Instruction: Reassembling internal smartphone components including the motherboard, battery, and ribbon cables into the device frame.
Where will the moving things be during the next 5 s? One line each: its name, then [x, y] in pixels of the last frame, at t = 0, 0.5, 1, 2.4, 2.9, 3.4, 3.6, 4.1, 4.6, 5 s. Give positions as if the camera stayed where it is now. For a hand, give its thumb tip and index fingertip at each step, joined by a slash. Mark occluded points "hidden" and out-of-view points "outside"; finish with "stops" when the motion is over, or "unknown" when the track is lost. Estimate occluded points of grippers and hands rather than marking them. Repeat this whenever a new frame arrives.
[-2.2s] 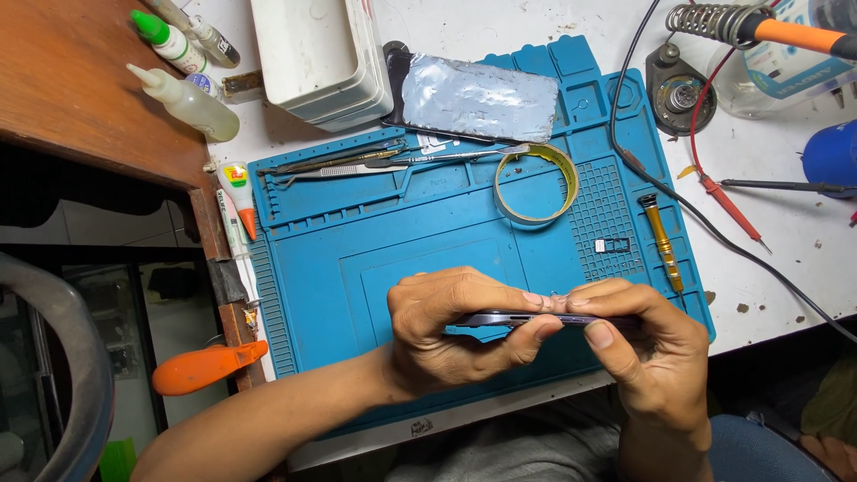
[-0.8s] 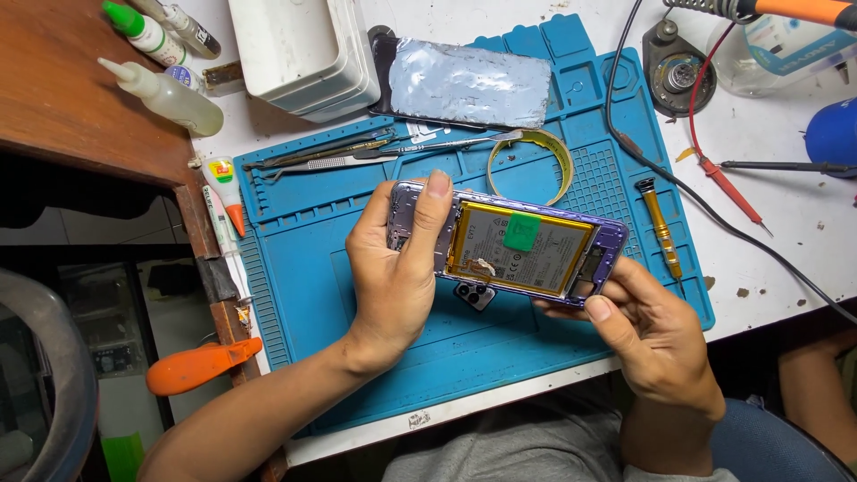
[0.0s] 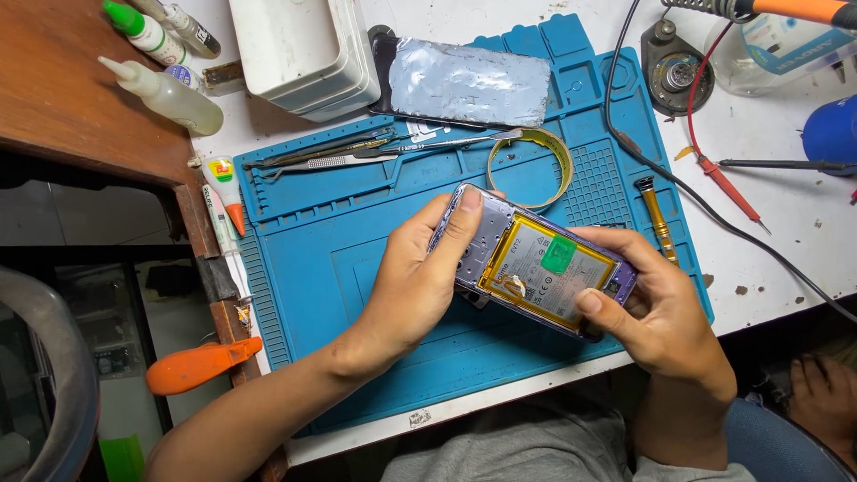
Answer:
purple smartphone with exposed battery: [532, 262] [545, 259] [545, 281] [569, 279] [570, 278] [568, 274] [567, 270] [561, 268] stops
left hand: [474, 197]/[507, 204] [474, 227]/[483, 169] [551, 329]/[497, 197] [555, 286]/[555, 265] [545, 287]/[554, 274] [542, 285]/[547, 263] [539, 284]/[544, 261] [532, 283]/[531, 258] [524, 282]/[517, 254] [519, 276]/[495, 261]
right hand: [583, 295]/[575, 236] [600, 293]/[550, 240] [608, 305]/[530, 265] [590, 297]/[593, 278] [578, 291]/[589, 280] [577, 283]/[588, 279] [592, 277]/[582, 276] [578, 281]/[587, 272] [575, 277]/[591, 269] [576, 277]/[594, 267]

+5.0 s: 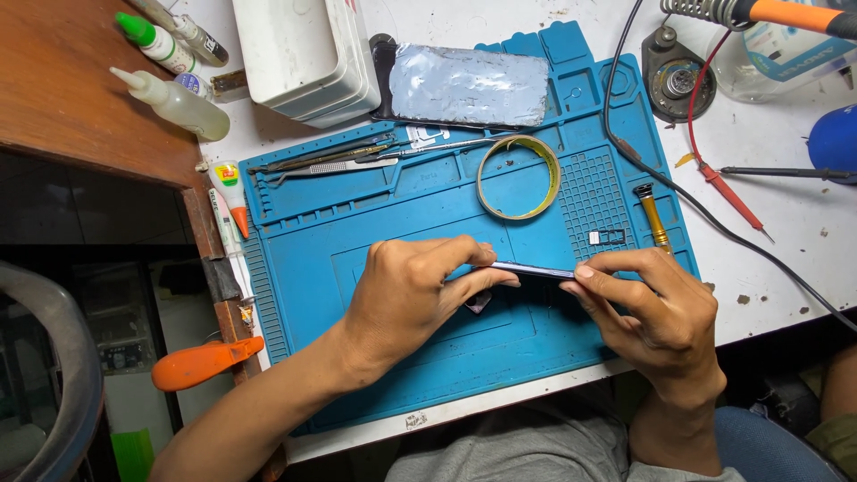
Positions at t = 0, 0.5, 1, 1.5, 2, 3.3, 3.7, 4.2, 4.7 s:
purple smartphone with exposed battery: [546, 272] [557, 278] [556, 282] [555, 285] [552, 284] [560, 285] [559, 288] [556, 291] [573, 312]
left hand: [509, 282]/[485, 267] [525, 294]/[537, 264] [526, 289]/[535, 271] [523, 288]/[535, 273] [522, 287]/[531, 272] [526, 289]/[535, 274] [524, 294]/[537, 276] [524, 298]/[537, 280] [564, 404]/[564, 305]
right hand: [569, 284]/[585, 275] [584, 295]/[598, 285] [586, 303]/[613, 295] [604, 310]/[632, 294] [633, 316]/[667, 302] [600, 301]/[614, 292] [589, 299]/[594, 290] [585, 307]/[584, 295] [631, 334]/[626, 321]

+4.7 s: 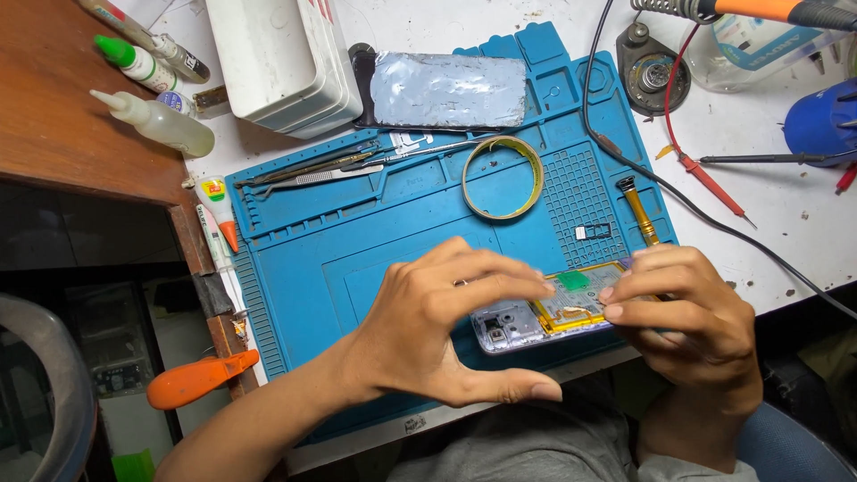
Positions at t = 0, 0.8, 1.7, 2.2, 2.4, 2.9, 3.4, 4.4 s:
purple smartphone with exposed battery: [560, 305] [538, 288] [527, 259] [511, 246] [510, 245] [504, 242] [505, 240] [517, 254]
left hand: [554, 397]/[550, 299] [529, 308]/[542, 273] [518, 294]/[519, 233] [514, 290]/[489, 215] [514, 290]/[487, 213] [513, 288]/[484, 209] [510, 285]/[485, 209] [517, 299]/[473, 218]
right hand: [619, 324]/[614, 311] [558, 304]/[605, 251] [546, 316]/[595, 216] [532, 315]/[560, 233] [530, 313]/[557, 229] [528, 306]/[547, 230] [530, 306]/[546, 226] [553, 292]/[539, 247]

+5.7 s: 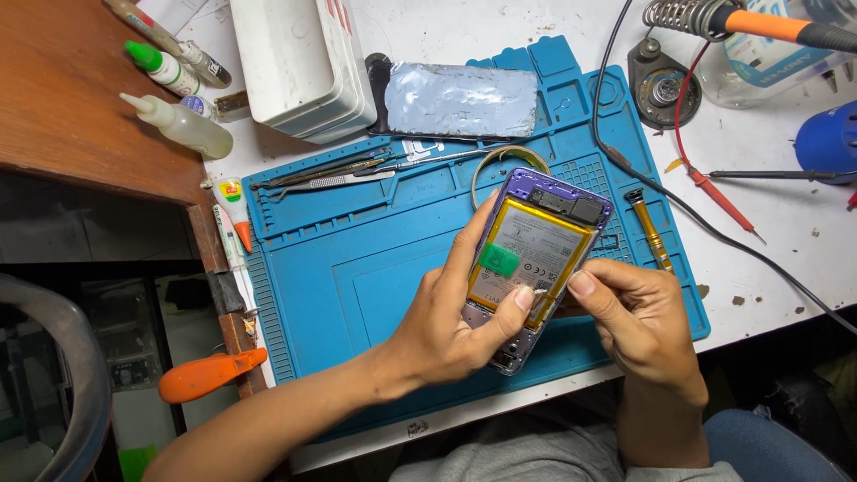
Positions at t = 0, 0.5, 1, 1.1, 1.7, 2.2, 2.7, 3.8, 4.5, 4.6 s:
purple smartphone with exposed battery: [530, 262] [523, 302] [545, 301] [558, 291] [570, 267] [565, 285] [555, 304] [542, 297] [520, 263] [518, 262]
left hand: [524, 297]/[498, 194] [503, 278]/[554, 283] [459, 257]/[537, 238] [514, 342]/[534, 245] [482, 261]/[522, 203] [523, 312]/[535, 246] [528, 340]/[536, 320] [516, 307]/[507, 281] [456, 210]/[465, 214] [452, 206]/[465, 210]
right hand: [578, 279]/[558, 288] [594, 284]/[587, 265] [616, 289]/[621, 278] [639, 288]/[640, 267] [622, 245]/[600, 221] [601, 264]/[571, 235] [583, 290]/[536, 268] [561, 317]/[541, 266] [589, 297]/[546, 281] [587, 309]/[554, 307]

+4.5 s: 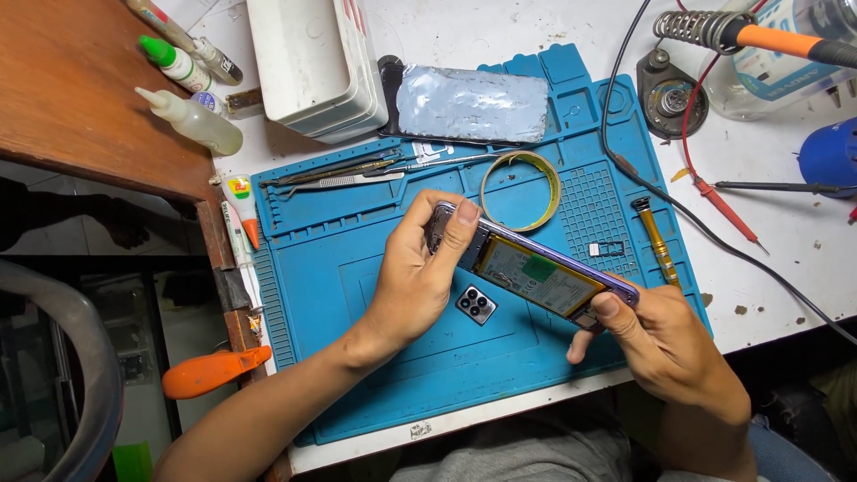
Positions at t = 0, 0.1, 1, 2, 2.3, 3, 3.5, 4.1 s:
purple smartphone with exposed battery: [530, 268] [528, 267] [529, 273] [529, 302] [530, 294] [533, 289] [537, 295] [540, 289]
left hand: [470, 214]/[477, 218] [466, 210]/[477, 214] [505, 252]/[513, 190] [506, 257]/[536, 211] [464, 217]/[523, 196] [494, 244]/[527, 194] [499, 262]/[537, 194] [488, 230]/[516, 198]
right hand: [597, 304]/[554, 287] [595, 315]/[561, 313] [601, 261]/[521, 245] [587, 283]/[482, 306] [587, 276]/[487, 290] [591, 276]/[491, 276] [587, 278]/[495, 293] [598, 278]/[498, 267]

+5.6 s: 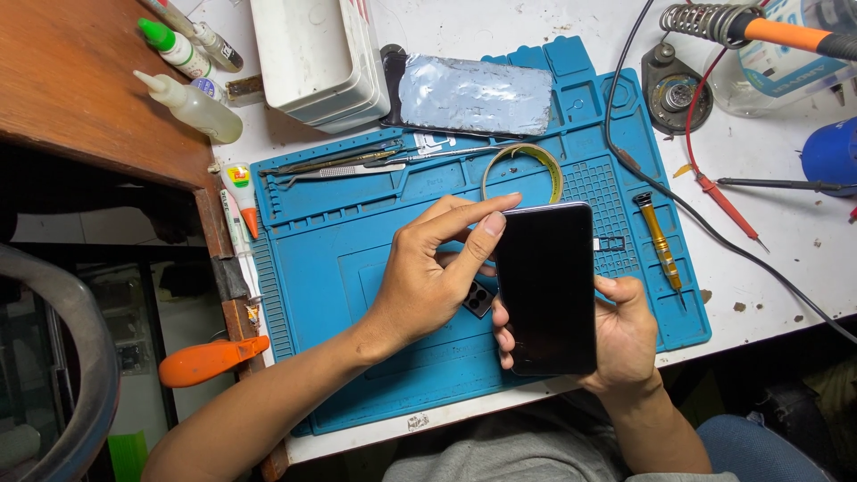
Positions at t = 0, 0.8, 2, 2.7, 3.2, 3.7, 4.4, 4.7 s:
purple smartphone with exposed battery: [548, 289] [547, 287] [546, 285] [545, 285] [545, 285] [545, 285] [547, 275] [524, 264]
left hand: [497, 227]/[519, 201] [449, 197]/[514, 192] [443, 192]/[515, 196] [443, 192]/[516, 198] [445, 192]/[515, 198] [445, 192]/[515, 199] [529, 283]/[521, 193] [519, 299]/[531, 233]
right hand: [600, 279]/[499, 274] [624, 251]/[494, 272] [623, 247]/[494, 266] [621, 247]/[494, 267] [621, 248]/[495, 270] [620, 249]/[494, 265] [561, 319]/[546, 240] [546, 325]/[551, 241]

